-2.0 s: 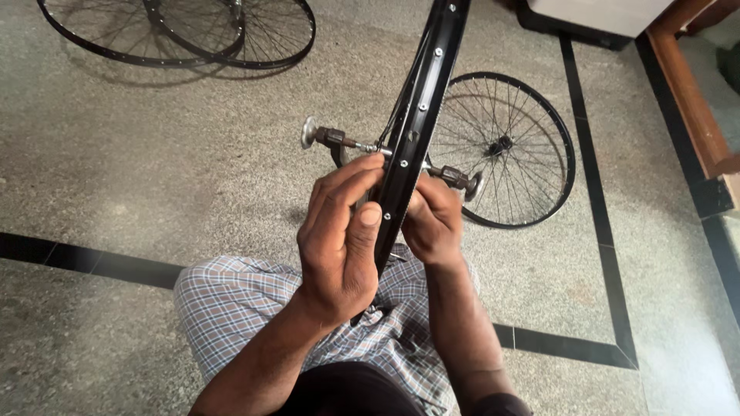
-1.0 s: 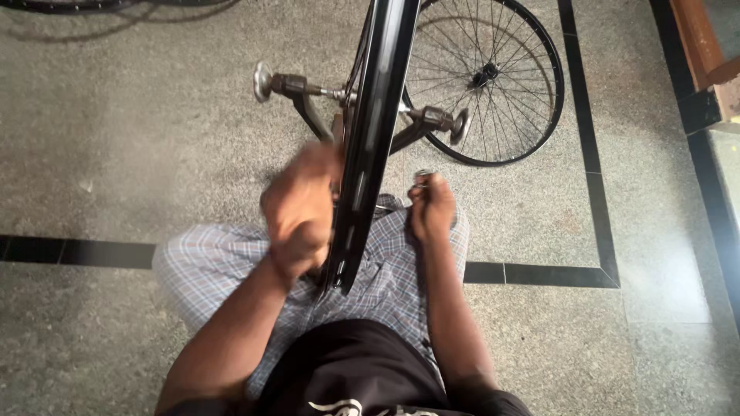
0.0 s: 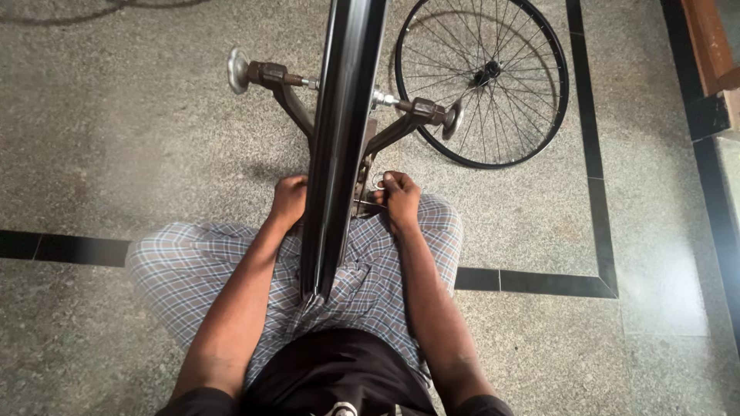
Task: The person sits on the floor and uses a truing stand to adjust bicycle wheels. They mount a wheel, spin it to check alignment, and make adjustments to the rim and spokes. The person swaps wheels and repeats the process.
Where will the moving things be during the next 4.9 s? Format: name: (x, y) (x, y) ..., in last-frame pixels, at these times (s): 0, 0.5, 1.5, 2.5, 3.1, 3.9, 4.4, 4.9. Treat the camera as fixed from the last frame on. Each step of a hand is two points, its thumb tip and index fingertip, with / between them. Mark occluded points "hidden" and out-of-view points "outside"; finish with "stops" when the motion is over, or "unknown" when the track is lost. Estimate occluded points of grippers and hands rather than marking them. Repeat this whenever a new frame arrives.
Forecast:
round metal spoke wrench: (379, 183) (376, 183) (375, 185) (374, 185) (377, 188) (373, 206) stops
right hand: (387, 175)/(384, 175) (384, 175)/(380, 176) (381, 177)/(377, 178) (381, 177)/(378, 177) (385, 185)/(383, 181) (374, 207)/(372, 201) stops

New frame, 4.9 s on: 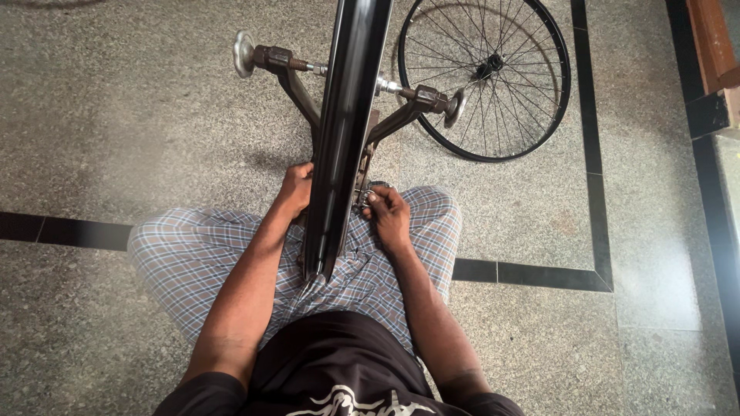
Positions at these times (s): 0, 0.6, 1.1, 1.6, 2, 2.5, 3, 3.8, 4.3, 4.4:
round metal spoke wrench: (371, 196) (370, 196) (370, 196) (370, 196) (370, 196) (364, 220) (347, 250) (350, 255) (346, 259) hidden
right hand: (372, 195)/(371, 190) (372, 195)/(370, 190) (372, 195)/(371, 190) (372, 194)/(370, 190) (372, 196)/(370, 190) (366, 220)/(363, 213) (343, 250)/(340, 239) (335, 256)/(339, 236) (329, 256)/(335, 245) (330, 259)/(333, 254)

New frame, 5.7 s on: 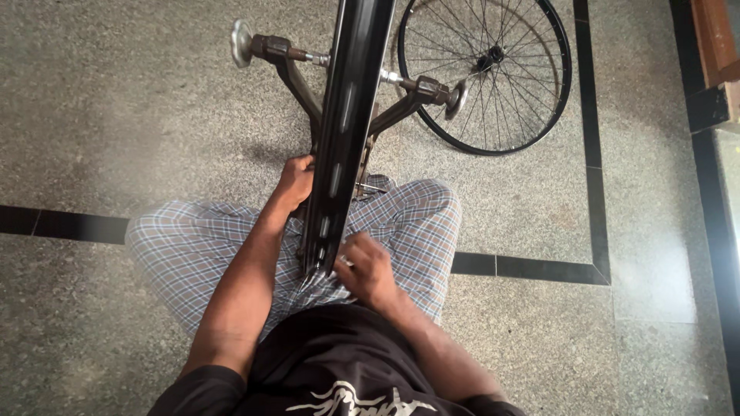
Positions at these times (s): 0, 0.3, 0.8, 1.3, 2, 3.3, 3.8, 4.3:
black bicycle wheel with silver hub: (350, 98) (346, 100) (338, 89) (353, 96) (368, 93) (389, 86) (387, 83) (407, 95)
round metal spoke wrench: hidden hidden (361, 219) (368, 193) hidden hidden hidden (435, 163)
left hand: (325, 165)/(327, 163) (326, 165)/(327, 168) (315, 229)/(320, 217) (310, 268)/(309, 223) (295, 261)/(308, 195) (336, 268)/(331, 223) (337, 263)/(330, 213) outside
right hand: (332, 259)/(338, 255) (331, 253)/(332, 248) (358, 228)/(363, 212) (340, 213)/(344, 205) (329, 240)/(329, 187) (360, 177)/(372, 135) (330, 151)/(373, 157) (432, 178)/(438, 172)

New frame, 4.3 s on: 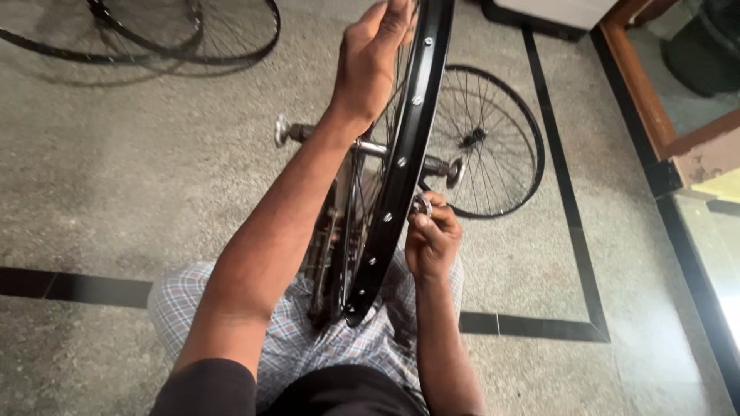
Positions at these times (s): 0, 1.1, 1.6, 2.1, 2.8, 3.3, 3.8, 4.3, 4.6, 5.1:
black bicycle wheel with silver hub: (395, 150) (368, 147) (378, 145) (382, 146) (402, 142) (387, 143) (418, 140) (415, 139) (412, 143) (420, 138)
round metal spoke wrench: (422, 206) (428, 195) (442, 169) (457, 141) hidden hidden hidden hidden hidden hidden
metal truing stand: (341, 214) (341, 214) (347, 191) (349, 197) (338, 192) (325, 202) (332, 209) (323, 206) (334, 209) (315, 205)
left hand: outside/(413, 31) (300, 266)/(306, 242) (379, 286)/(342, 234) (374, 310)/(347, 258) (307, 97)/(299, 110) (286, 90)/(289, 88) (321, 111)/(313, 111) (280, 127)/(297, 121) (312, 109)/(305, 124) (247, 148)/(289, 170)
right hand: (421, 218)/(426, 214) (458, 178)/(438, 185) (426, 128)/(431, 155) (438, 139)/(436, 145) (444, 142)/(446, 151) (413, 185)/(416, 174) (386, 193)/(381, 188) (377, 192)/(381, 182) (374, 199)/(379, 186) (389, 182)/(388, 175)

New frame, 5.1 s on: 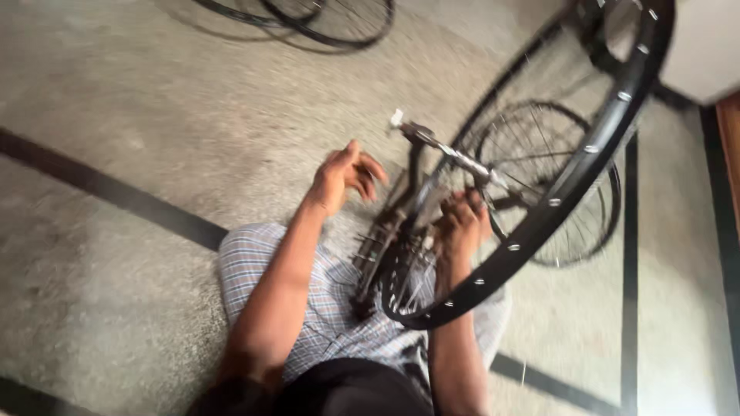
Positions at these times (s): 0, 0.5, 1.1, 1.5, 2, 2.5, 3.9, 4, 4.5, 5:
black bicycle wheel with silver hub: (515, 168) (489, 172) (554, 230) (685, 349) outside (595, 362) (595, 387) stops
round metal spoke wrench: hidden hidden hidden hidden hidden hidden (589, 207) (598, 210) (607, 223) (624, 245)
metal truing stand: (399, 208) (405, 211) (410, 220) (410, 220) (410, 220) (410, 220) (419, 222) (418, 225) (418, 224) (424, 228)
left hand: (353, 138)/(381, 168) (395, 79)/(400, 96) (367, 246)/(352, 249) (438, 302)/(434, 299) (450, 369)/(446, 365) (448, 358)/(444, 351) (367, 125)/(376, 134) (358, 110)/(360, 141) (352, 115)/(368, 122) (353, 103)/(359, 128)
right hand: (470, 202)/(469, 195) (444, 197)/(449, 191) (466, 240)/(475, 220) (643, 402)/(647, 363) outside (589, 381)/(597, 390) (569, 207)/(556, 200) (572, 212)/(568, 202) (576, 213)/(565, 207) (579, 215)/(585, 203)

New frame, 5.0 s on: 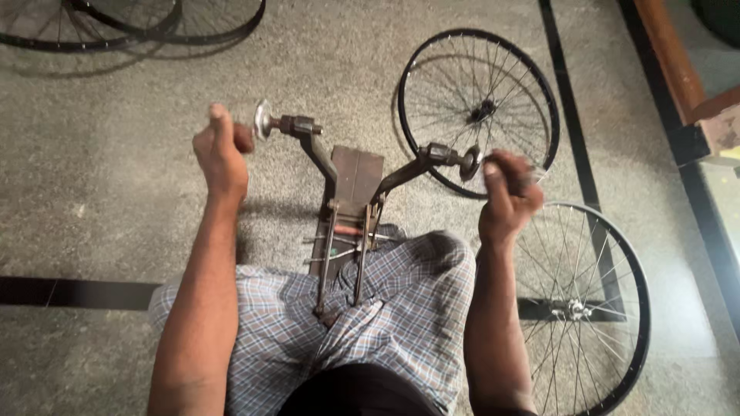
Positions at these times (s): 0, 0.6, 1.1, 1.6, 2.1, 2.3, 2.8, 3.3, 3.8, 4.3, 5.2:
black bicycle wheel with silver hub: (171, 15) (171, 15) (171, 15) (171, 15) (179, 35) (156, 37) (182, 105) (182, 148) (170, 146) (241, 175) (554, 194)
black bicycle wheel with black hub: (81, 17) (81, 17) (81, 17) (81, 17) (81, 17) (62, 38) (55, 74) (78, 119) (103, 117) stops
round metal spoke wrench: (534, 174) (517, 190) (304, 114) (338, 138) (330, 127) (327, 123) (285, 107) (316, 213) hidden hidden hidden
metal truing stand: (354, 208) (352, 210) (330, 208) (300, 163) (293, 151) (289, 156) (301, 186) (342, 210) (342, 210) (342, 210) (367, 222)
left hand: (218, 105)/(247, 127) (236, 127)/(269, 127) (241, 127)/(246, 146) (206, 80)/(189, 66) (208, 84)/(189, 64) (202, 97)/(174, 93) (145, 184)/(142, 192) (93, 166)/(88, 175) (149, 217)/(116, 203) (362, 340)/(343, 317) (320, 141)/(329, 120)
right hand: (486, 155)/(489, 142) (485, 172)/(482, 164) (270, 130)/(281, 112) (308, 135)/(311, 132) (308, 129)/(312, 131) (300, 123)/(305, 126) (260, 110)/(263, 111) (294, 219)/(295, 218) (264, 189)/(282, 175) (291, 200)/(286, 201) (585, 212)/(553, 174)

